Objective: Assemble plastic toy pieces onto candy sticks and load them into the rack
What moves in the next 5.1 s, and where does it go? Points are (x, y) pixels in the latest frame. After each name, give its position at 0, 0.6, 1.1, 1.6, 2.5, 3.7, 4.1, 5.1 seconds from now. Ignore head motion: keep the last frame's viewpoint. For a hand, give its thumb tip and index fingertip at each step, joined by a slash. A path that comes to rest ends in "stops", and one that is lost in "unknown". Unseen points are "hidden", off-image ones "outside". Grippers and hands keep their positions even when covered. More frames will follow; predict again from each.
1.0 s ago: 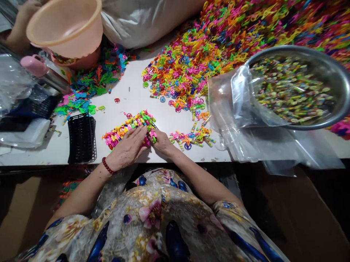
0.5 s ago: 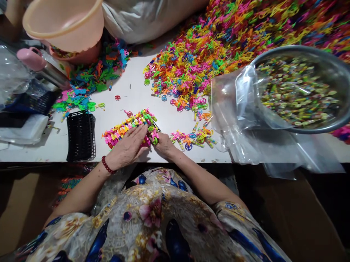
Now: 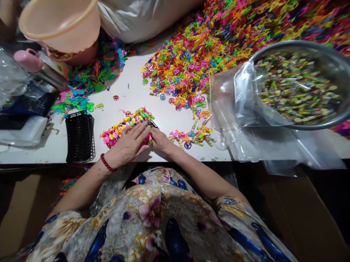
bunch of pink and multicolored toy bicycles on candy sticks: (178, 137) (178, 137) (178, 137) (178, 137) (178, 137) (181, 135) (179, 134) (180, 123)
left hand: (147, 145)/(152, 127) (149, 146)/(155, 126) (151, 147)/(156, 127) (148, 149)/(157, 130) (149, 146)/(157, 132) (154, 142)/(157, 132) (147, 142)/(155, 134) (146, 144)/(153, 129)
right hand: (149, 138)/(144, 137) (149, 137)/(147, 138) (152, 137)/(149, 138) (153, 140)/(149, 140) (152, 139)/(147, 138) (169, 141)/(167, 138) (182, 141)/(180, 142) (177, 128)/(178, 129)

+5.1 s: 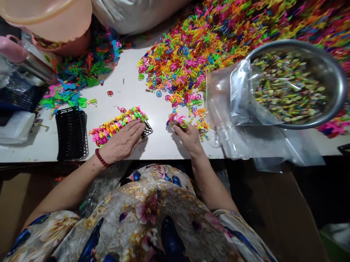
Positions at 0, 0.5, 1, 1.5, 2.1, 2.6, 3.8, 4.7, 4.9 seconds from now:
bunch of pink and multicolored toy bicycles on candy sticks: (176, 121) (172, 126) (171, 135) (177, 140) (175, 138) (177, 129) (143, 134) (141, 133) hidden
left hand: (141, 142)/(149, 126) (142, 142)/(149, 127) (159, 145)/(157, 125) (171, 141)/(167, 140) (166, 134)/(164, 132) (156, 145)/(160, 137) (141, 142)/(144, 120) (142, 141)/(144, 120) (144, 144)/(151, 127)
right hand: (173, 126)/(174, 126) (173, 129)/(173, 128) (175, 141)/(172, 142) (179, 145)/(174, 143) (177, 144)/(174, 140) (168, 137)/(166, 135) (145, 135)/(139, 134) stops

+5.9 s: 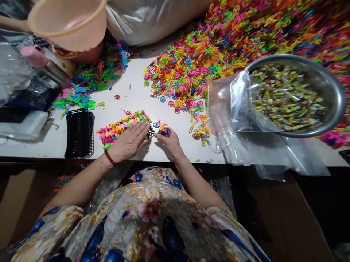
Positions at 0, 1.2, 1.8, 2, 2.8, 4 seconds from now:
orange toy bicycle with blue wheels on candy stick: (162, 129) (151, 136) hidden hidden hidden hidden
yellow and orange toy bicycles on candy sticks: (201, 132) (201, 132) (201, 132) (197, 131) (193, 118) (152, 135)
left hand: (146, 142)/(151, 126) (149, 146)/(154, 127) (150, 144)/(156, 128) (149, 144)/(154, 128) (150, 145)/(156, 125) (152, 146)/(158, 126)
right hand: (154, 133)/(158, 131) (156, 134)/(153, 132) (201, 139)/(204, 141) (203, 137)/(202, 136) (188, 127)/(189, 122) (151, 134)/(147, 133)

